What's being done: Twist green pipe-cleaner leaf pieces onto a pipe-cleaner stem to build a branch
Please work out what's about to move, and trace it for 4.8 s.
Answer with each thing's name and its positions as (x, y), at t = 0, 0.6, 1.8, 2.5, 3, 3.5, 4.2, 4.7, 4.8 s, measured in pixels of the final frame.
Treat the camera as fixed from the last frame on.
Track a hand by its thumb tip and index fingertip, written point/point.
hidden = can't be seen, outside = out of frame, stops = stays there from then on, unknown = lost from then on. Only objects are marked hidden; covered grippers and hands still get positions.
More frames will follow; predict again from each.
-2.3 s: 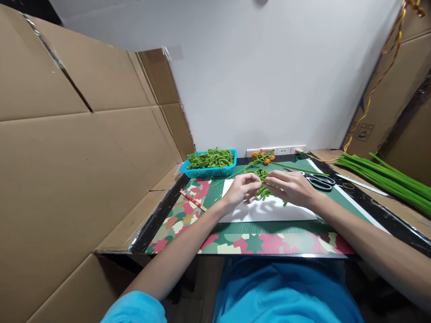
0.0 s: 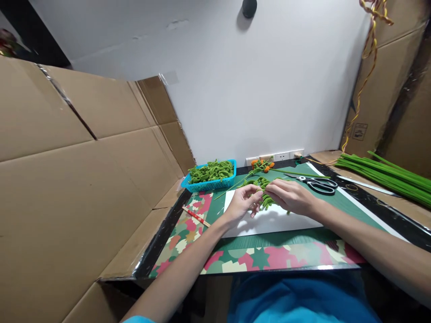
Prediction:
small curved green pipe-cleaner leaf: (264, 191) (265, 199) (264, 198) (265, 195) (266, 197) (271, 216) (265, 216) stops
long green pipe cleaner: (300, 175) (300, 175) (300, 175) (300, 175) (300, 175) (300, 175) (298, 164) (295, 137) (290, 147)
left hand: (264, 192)/(263, 194) (262, 202)/(261, 207) (264, 197)/(262, 204) (263, 196)/(262, 194) (263, 198)/(262, 200) (267, 217)/(267, 220) (263, 219)/(264, 221) (244, 190)/(248, 180) (238, 185)/(237, 169)
right hand: (269, 194)/(265, 195) (262, 195)/(273, 200) (267, 198)/(274, 206) (270, 192)/(273, 199) (268, 192)/(275, 196) (310, 170)/(307, 170) (309, 166)/(307, 167) (307, 150)/(307, 152) (302, 154)/(301, 156)

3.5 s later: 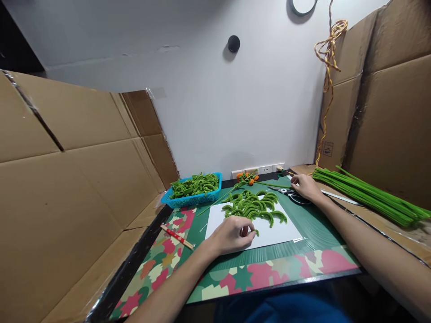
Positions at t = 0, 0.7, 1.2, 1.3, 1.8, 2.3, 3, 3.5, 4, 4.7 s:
long green pipe cleaner: (280, 187) (280, 179) (273, 155) (269, 164) (252, 181) (247, 186) (272, 190) (267, 205) (267, 215) (268, 211)
left hand: (253, 234)/(253, 237) (249, 237)/(250, 239) (229, 206)/(233, 196) (224, 201)/(223, 185) (224, 200)/(228, 200) (230, 198)/(233, 205) (270, 208)/(270, 215) (275, 218)/(275, 227) (284, 230)/(282, 234) (283, 229)/(280, 236)
right hand: (292, 184)/(290, 184) (291, 180)/(290, 182) (287, 166)/(287, 168) (283, 169)/(282, 171) (272, 174)/(272, 180) (254, 191)/(252, 199) (269, 169)/(248, 184) (266, 179)/(250, 191) (273, 174)/(268, 200) (271, 177)/(266, 200)

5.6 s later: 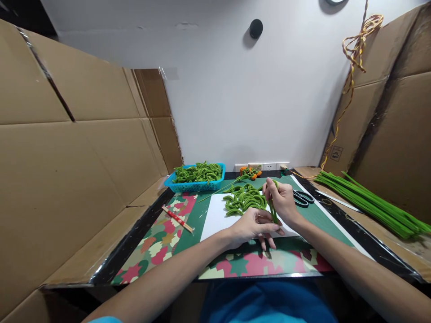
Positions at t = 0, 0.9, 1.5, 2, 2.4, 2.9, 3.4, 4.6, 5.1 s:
long green pipe cleaner: (273, 206) (275, 202) (274, 206) (274, 209) (271, 211) stops
left hand: (282, 229)/(279, 229) (282, 228)/(280, 231) (282, 228)/(281, 232) (278, 217)/(278, 224) (268, 203)/(280, 218) (276, 216)/(280, 223) (279, 220)/(277, 227) (279, 226)/(276, 229) (278, 223)/(276, 227)
right hand: (268, 181)/(268, 200) (275, 175)/(269, 195) (271, 177)/(269, 188) (265, 181)/(262, 192) (266, 180)/(265, 196) (266, 180)/(264, 191) (265, 180)/(262, 191) (262, 183)/(262, 183) (263, 181)/(261, 189)

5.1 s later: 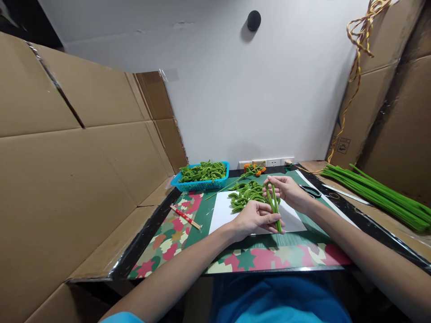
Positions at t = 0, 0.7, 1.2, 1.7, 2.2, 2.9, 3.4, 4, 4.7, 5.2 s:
long green pipe cleaner: (275, 208) (274, 209) (275, 209) (270, 200) (275, 210) (276, 210) (277, 208) (276, 215) (276, 208) (277, 209)
left hand: (283, 217)/(281, 221) (282, 221)/(281, 221) (284, 222)/(280, 221) (279, 210)/(271, 210) (284, 223)/(277, 225) (284, 226)/(276, 226) (284, 225)/(278, 228) (285, 229)/(280, 233) (283, 223)/(279, 228) (283, 224)/(278, 227)
right hand: (267, 177)/(265, 184) (267, 179)/(264, 185) (267, 180)/(265, 184) (266, 183)/(265, 181) (274, 188)/(267, 187) (277, 185)/(272, 185) (278, 185)/(272, 181) (271, 187)/(269, 187) (275, 180)/(271, 181) (274, 182)/(270, 180)

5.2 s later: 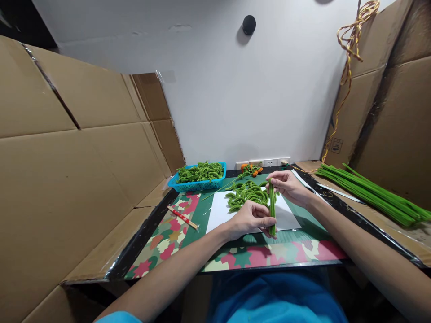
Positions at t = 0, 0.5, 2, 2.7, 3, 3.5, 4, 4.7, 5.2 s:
long green pipe cleaner: (272, 208) (270, 205) (255, 192) (255, 181) (255, 186) stops
left hand: (278, 223)/(274, 226) (270, 202)/(270, 207) (250, 185)/(255, 186) (247, 182)/(241, 190) (249, 183)/(246, 186) (249, 187)/(249, 188) (250, 187)/(248, 190) stops
right hand: (269, 181)/(265, 180) (266, 181)/(266, 182) (252, 201)/(256, 205) (263, 184)/(261, 181) (260, 190)/(260, 188) (261, 191)/(261, 190) (263, 188)/(259, 186) (261, 190)/(262, 193) (260, 185)/(263, 196)

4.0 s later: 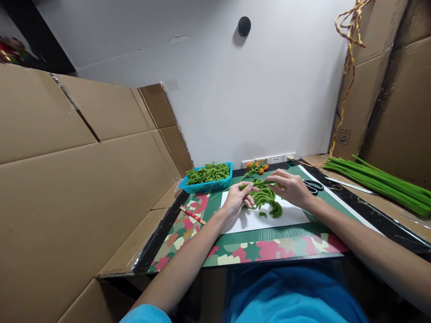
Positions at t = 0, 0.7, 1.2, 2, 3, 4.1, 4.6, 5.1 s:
right hand: (268, 184)/(264, 182) (266, 186)/(267, 188) (265, 181)/(268, 191) (264, 191)/(266, 197) (264, 188)/(260, 186) (263, 187)/(263, 192) (261, 183)/(258, 185) (267, 184)/(259, 184)

